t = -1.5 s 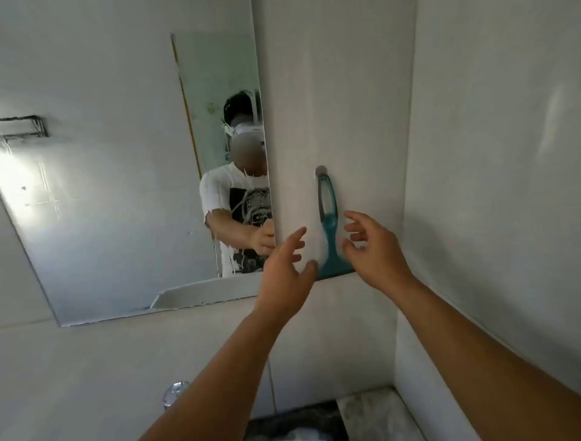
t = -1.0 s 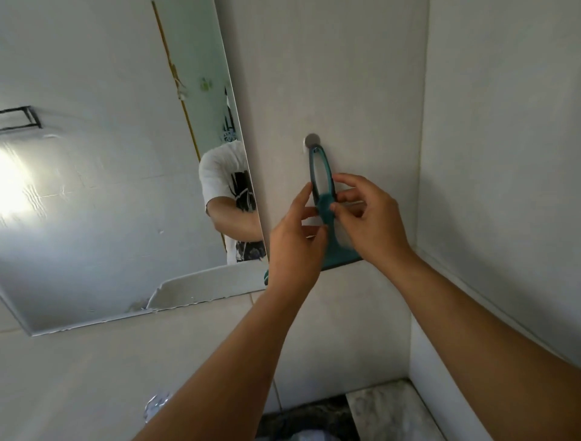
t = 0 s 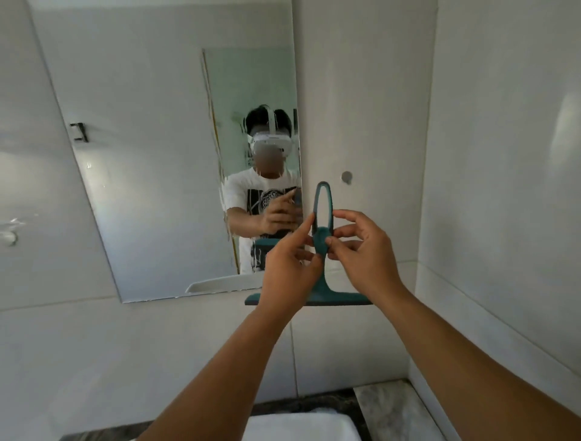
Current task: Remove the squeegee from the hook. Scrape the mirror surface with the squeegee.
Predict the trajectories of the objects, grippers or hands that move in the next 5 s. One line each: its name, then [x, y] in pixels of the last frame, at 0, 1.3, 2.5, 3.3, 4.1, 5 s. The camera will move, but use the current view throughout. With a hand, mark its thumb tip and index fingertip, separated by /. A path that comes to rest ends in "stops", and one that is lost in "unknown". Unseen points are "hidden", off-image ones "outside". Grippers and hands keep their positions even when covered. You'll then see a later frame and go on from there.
teal squeegee: [320, 266] [160, 259] [172, 257] [146, 126] [46, 29] [60, 21]
left hand: [320, 252]/[312, 211] [164, 275]/[154, 248] [164, 282]/[171, 255] [95, 234]/[81, 185] [113, 245]/[83, 199] [113, 251]/[83, 198]
right hand: [326, 237]/[333, 211] [184, 275]/[209, 254] [161, 296]/[190, 259] [166, 151]/[173, 130] [84, 41]/[57, 9] [90, 25]/[66, 2]

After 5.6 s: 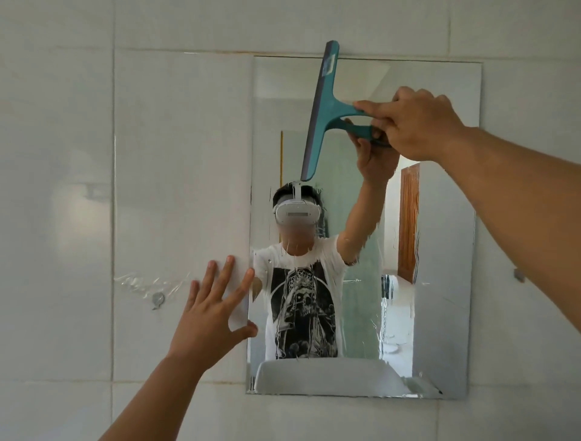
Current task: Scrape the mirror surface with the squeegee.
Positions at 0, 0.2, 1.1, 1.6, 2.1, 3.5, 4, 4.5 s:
teal squeegee: [349, 110] [370, 112] [449, 140] [459, 197] [419, 217] [319, 249] [359, 261] [446, 280]
right hand: [376, 115]/[356, 100] [400, 117]/[380, 102] [473, 158]/[460, 134] [458, 215]/[468, 189] [406, 225]/[432, 208] [316, 281]/[324, 243] [380, 289]/[366, 252] [469, 314]/[456, 274]

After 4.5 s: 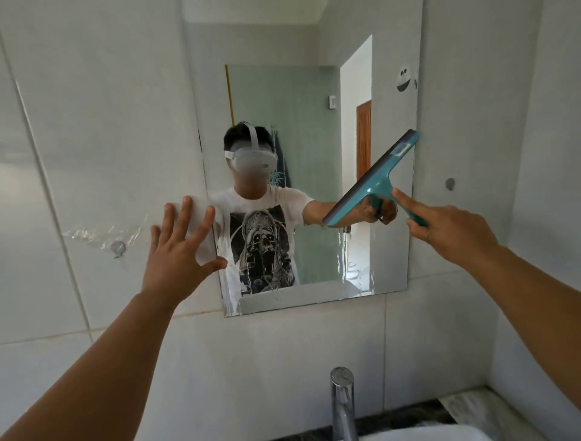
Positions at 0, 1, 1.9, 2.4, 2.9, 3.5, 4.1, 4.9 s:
teal squeegee: [390, 194] [368, 267] [307, 279] [272, 290] [260, 309] [302, 309] [337, 304] [365, 310]
left hand: [226, 261]/[208, 207] [220, 221]/[205, 179] [216, 196]/[212, 163] stops
right hand: [409, 220]/[399, 186] [358, 288]/[374, 261] [287, 284]/[314, 269] [247, 308]/[276, 283] [254, 345]/[269, 305] [335, 337]/[309, 307] [367, 326]/[343, 297] [392, 342]/[371, 307]

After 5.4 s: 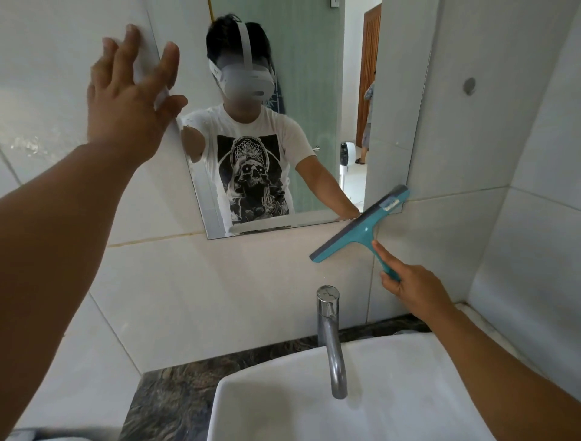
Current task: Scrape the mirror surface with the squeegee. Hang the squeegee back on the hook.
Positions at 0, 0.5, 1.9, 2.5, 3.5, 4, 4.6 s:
teal squeegee: [371, 245] [392, 269] [384, 374] [371, 322] [493, 218] [480, 163] [468, 161]
left hand: [181, 99]/[170, 46] [182, 99]/[171, 45] [381, 370]/[397, 342] [377, 324]/[359, 292] [487, 201]/[475, 171] [474, 147]/[465, 120] [469, 160]/[449, 134]
right hand: [381, 273]/[378, 239] [393, 298]/[401, 262] [432, 376]/[423, 322] [390, 280]/[395, 234] [498, 188]/[495, 165] [489, 133]/[486, 116] [476, 149]/[479, 127]

